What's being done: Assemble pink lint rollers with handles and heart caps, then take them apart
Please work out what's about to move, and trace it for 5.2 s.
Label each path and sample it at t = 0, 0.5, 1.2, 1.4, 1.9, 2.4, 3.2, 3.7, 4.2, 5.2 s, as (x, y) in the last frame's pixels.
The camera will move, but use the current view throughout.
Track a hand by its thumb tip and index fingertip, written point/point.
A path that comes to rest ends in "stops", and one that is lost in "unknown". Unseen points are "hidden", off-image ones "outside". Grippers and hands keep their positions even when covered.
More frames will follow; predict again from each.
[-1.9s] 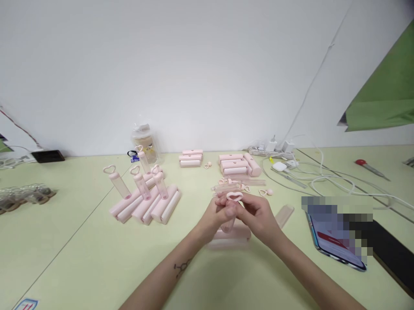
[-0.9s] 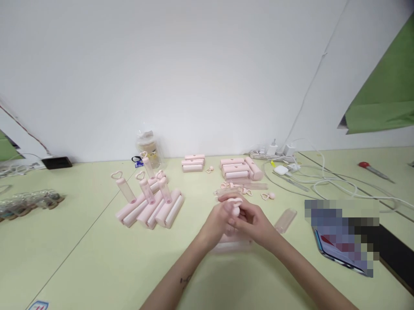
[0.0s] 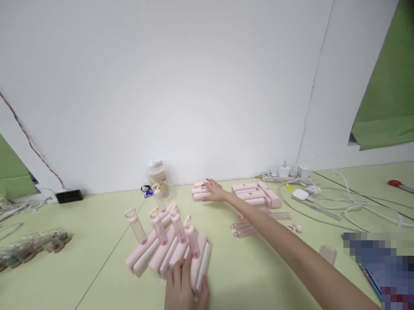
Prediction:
pink lint roller head: (202, 194) (202, 198) (245, 263) (271, 308) (286, 301) (288, 309) (284, 307) outside outside outside
pink lint roller head: (202, 185) (201, 188) (235, 237) (262, 276) (263, 266) stops
translucent pink handle tube: hidden hidden hidden (251, 227) (247, 224) (271, 219) (295, 284) (294, 285) (286, 282) (291, 287)
right hand: (204, 193)/(202, 186) (201, 193)/(200, 188) (253, 270)/(223, 222) outside/(242, 255) (259, 232)/(254, 229) (274, 225)/(271, 218) (293, 286)/(302, 288) (290, 286)/(303, 290) (279, 275)/(297, 284) (303, 292)/(300, 303)

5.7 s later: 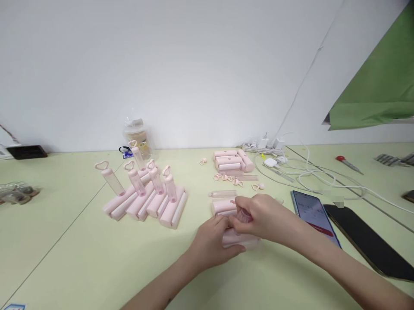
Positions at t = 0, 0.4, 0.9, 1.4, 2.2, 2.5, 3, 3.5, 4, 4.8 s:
pink lint roller head: (240, 239) (241, 239) (240, 237) (238, 241) (235, 246) (235, 246) (242, 247) (242, 254) (234, 243) (232, 246)
translucent pink handle tube: (242, 218) (244, 218) (243, 226) (236, 225) (238, 230) (237, 231) (241, 235) (239, 239) (235, 230) (232, 222)
left hand: (240, 249)/(235, 232) (241, 249)/(236, 230) (232, 235)/(238, 233) unknown
right hand: (238, 216)/(250, 218) (241, 213)/(251, 220) (228, 248)/(226, 226) (237, 228)/(248, 236) (236, 205)/(249, 234) (235, 204)/(245, 232) (237, 228)/(241, 228) (235, 228)/(256, 249) (246, 194)/(237, 193) (243, 198)/(235, 201)

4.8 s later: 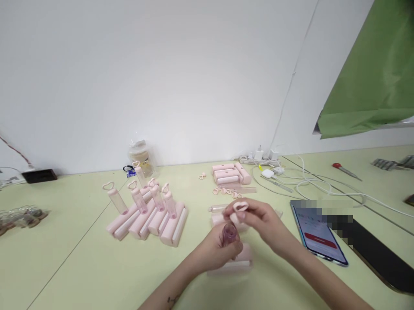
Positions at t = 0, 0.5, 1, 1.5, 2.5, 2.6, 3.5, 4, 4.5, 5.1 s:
pink lint roller head: (230, 261) (229, 263) (230, 261) (227, 259) (228, 262) (228, 261) (184, 249) (191, 227) stops
pink lint roller head: (221, 220) (221, 220) (221, 220) (221, 220) (221, 220) (221, 220) (221, 220) (221, 220) (239, 239) (236, 246)
translucent pink handle tube: (229, 236) (228, 241) (229, 238) (229, 241) (230, 247) (230, 247) (180, 232) (189, 211) stops
translucent pink handle tube: (217, 208) (217, 208) (217, 208) (217, 208) (217, 208) (217, 208) (217, 208) (222, 198) (250, 209) (238, 224)
pink heart cap: (239, 211) (232, 225) (232, 223) (230, 222) (231, 229) (230, 229) (176, 216) (187, 194) stops
left hand: (244, 248)/(237, 247) (238, 249)/(235, 247) (240, 249)/(235, 251) (243, 241)/(243, 238) (213, 220)/(234, 247) (213, 220)/(233, 247) (179, 262)/(177, 246) (206, 239)/(196, 224) (236, 250)/(233, 231) (237, 262)/(237, 240)
right hand: (235, 211)/(230, 215) (224, 228)/(219, 229) (227, 229)/(220, 229) (225, 229)/(215, 239) (227, 240)/(216, 229) (225, 241)/(216, 231) (234, 198)/(228, 200) (229, 203)/(227, 199) (252, 205)/(249, 194) (245, 227)/(236, 218)

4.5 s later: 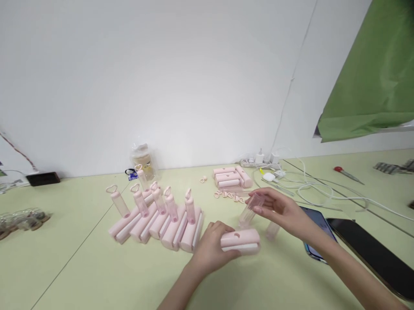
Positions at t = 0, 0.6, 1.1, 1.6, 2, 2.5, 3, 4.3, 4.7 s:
pink lint roller head: (240, 242) (239, 249) (239, 248) (240, 249) (241, 249) (242, 252) (244, 255) (244, 255) (241, 259)
translucent pink handle tube: (251, 211) (242, 227) (251, 233) (243, 228) (244, 227) (237, 233) (239, 232) (243, 237) (239, 239)
left hand: (237, 254)/(234, 234) (239, 265)/(239, 243) (240, 263)/(239, 243) (239, 263)/(239, 243) (242, 261)/(238, 242) unknown
right hand: (253, 207)/(249, 196) (246, 230)/(237, 221) (248, 229)/(260, 229) (240, 221)/(248, 227) (231, 218)/(242, 219) (226, 225)/(240, 237) (232, 245)/(245, 242) (250, 203)/(227, 213) (235, 197)/(239, 198)

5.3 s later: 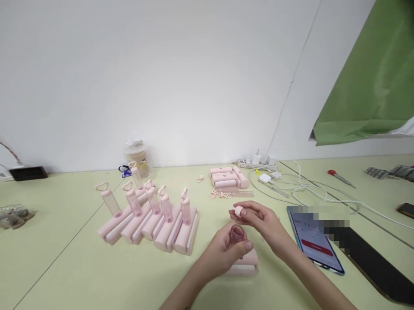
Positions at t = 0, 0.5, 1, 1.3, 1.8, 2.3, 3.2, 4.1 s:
translucent pink handle tube: (237, 237) (235, 237) (235, 239) (236, 240) (236, 240) (238, 243) (242, 248) (240, 248)
pink heart cap: (240, 212) (234, 220) (239, 223) stops
left hand: (255, 242)/(244, 243) (255, 240)/(252, 240) (255, 239)/(252, 236) (255, 240)/(253, 237) (253, 243)/(247, 244) (246, 223)/(239, 233) (236, 219)/(241, 244) (240, 223)/(239, 245)
right hand: (238, 208)/(234, 207) (242, 223)/(236, 201) (239, 230)/(235, 223) (239, 230)/(235, 223) (239, 231)/(240, 229) (235, 228)/(244, 233) (226, 230)/(207, 237) (227, 234)/(221, 254)

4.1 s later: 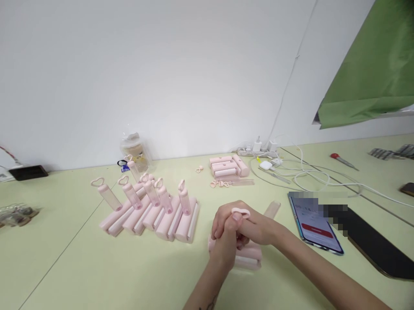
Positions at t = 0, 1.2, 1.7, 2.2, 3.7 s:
pink lint roller with heart cap: (138, 182) (138, 182) (138, 182) (138, 182) (113, 192)
pink heart cap: (240, 213) (240, 214) (241, 220) (241, 222) hidden
left hand: (240, 212)/(239, 233) (249, 216)/(241, 224) (231, 213)/(246, 241) (143, 218)/(128, 208) (110, 196)/(111, 196)
right hand: (226, 223)/(220, 243) (237, 215)/(230, 228) (251, 225)/(230, 204) (238, 269)/(227, 243) unknown

